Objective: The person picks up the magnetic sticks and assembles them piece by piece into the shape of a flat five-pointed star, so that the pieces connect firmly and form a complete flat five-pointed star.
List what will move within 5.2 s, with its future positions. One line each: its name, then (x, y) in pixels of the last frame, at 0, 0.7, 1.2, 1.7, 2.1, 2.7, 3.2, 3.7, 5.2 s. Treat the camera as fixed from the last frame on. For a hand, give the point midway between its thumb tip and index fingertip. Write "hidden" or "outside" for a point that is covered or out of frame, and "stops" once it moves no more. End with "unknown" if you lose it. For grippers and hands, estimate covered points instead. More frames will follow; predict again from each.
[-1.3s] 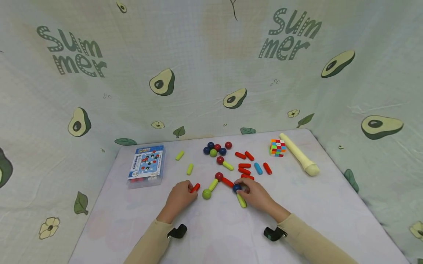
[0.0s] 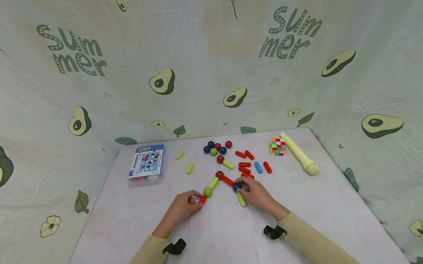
magnetic stick and ball assembly: (224, 184) (221, 183) (215, 178) stops
blue magnetic ball: (223, 150) (223, 150) (223, 150) (223, 150) (223, 150) (223, 150) (222, 151) (226, 153) (209, 202)
left hand: (203, 205) (208, 193) (203, 186) (203, 183) stops
right hand: (238, 190) (233, 188) (227, 181) (226, 180) (227, 170) (225, 150) (224, 151) (227, 153) (209, 207)

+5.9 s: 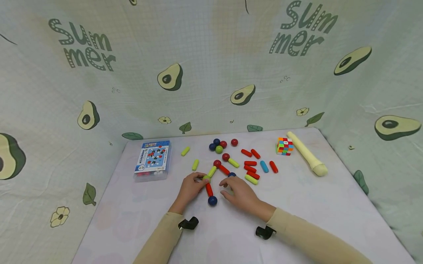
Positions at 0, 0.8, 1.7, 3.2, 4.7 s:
red magnetic ball: (225, 157) (225, 157) (225, 157) (228, 163) (235, 190)
right hand: (221, 192) (233, 178) (229, 159) (228, 164) (236, 194)

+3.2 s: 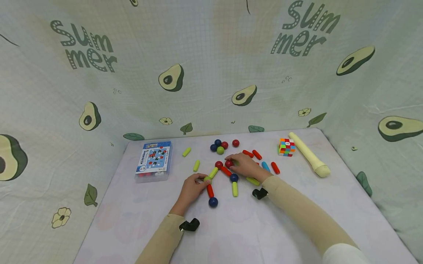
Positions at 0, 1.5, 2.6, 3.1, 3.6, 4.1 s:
red magnetic ball: (229, 164) (236, 191) (237, 199) stops
right hand: (229, 165) (237, 195) (239, 185) (235, 179) (235, 178) (235, 199)

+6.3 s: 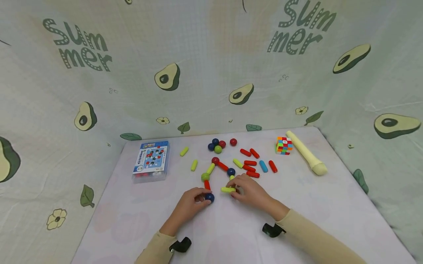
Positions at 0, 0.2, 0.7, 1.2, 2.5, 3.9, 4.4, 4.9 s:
magnetic stick and ball assembly: (219, 177) (219, 178) (219, 179) (219, 180) (219, 186) (214, 189) stops
red magnetic stick: (207, 186) (207, 186) (206, 185) (207, 185) (207, 193) (200, 195) stops
blue magnetic ball: (210, 197) (210, 197) (210, 197) (210, 197) (209, 204) (203, 206) stops
red magnetic ball: (235, 193) (235, 193) (235, 193) (235, 193) (233, 201) (228, 204) stops
lime green magnetic stick: (228, 190) (222, 194) (221, 196) (221, 196) (221, 203) (216, 205) stops
left hand: (212, 200) (212, 200) (213, 200) (213, 200) (206, 184) (199, 186) stops
right hand: (230, 194) (224, 197) (223, 199) (231, 196) (233, 180) (230, 183) stops

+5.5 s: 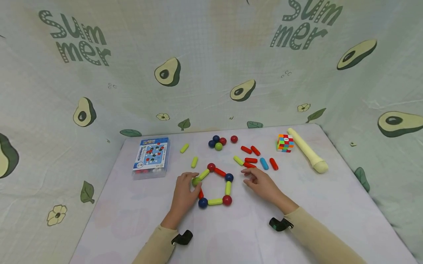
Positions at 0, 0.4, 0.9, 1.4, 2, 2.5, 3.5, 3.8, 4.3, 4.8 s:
red magnetic stick: (254, 172) (254, 172) (253, 174) (249, 184) (239, 197) stops
red magnetic stick: (249, 166) (249, 166) (249, 166) (249, 166) (249, 166) (249, 166) (250, 166) (252, 169) (251, 173) (250, 178)
left hand: (201, 181) (220, 192) (230, 203) stops
right hand: (245, 179) (255, 175) (256, 177) (250, 188) (241, 200) (240, 199) (252, 170) (254, 171) (251, 173) (250, 181)

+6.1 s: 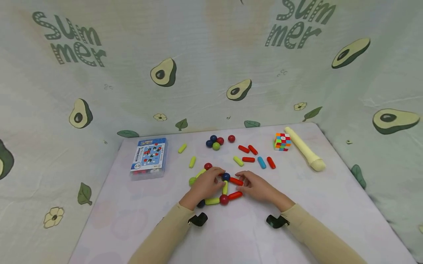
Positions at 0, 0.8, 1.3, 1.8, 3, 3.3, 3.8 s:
red magnetic ball: (231, 139) (231, 139) (231, 139) (231, 141) (241, 168) (243, 181) (242, 181)
right hand: (237, 184) (240, 171) (237, 142) (231, 141) (242, 171) (244, 184) (242, 184)

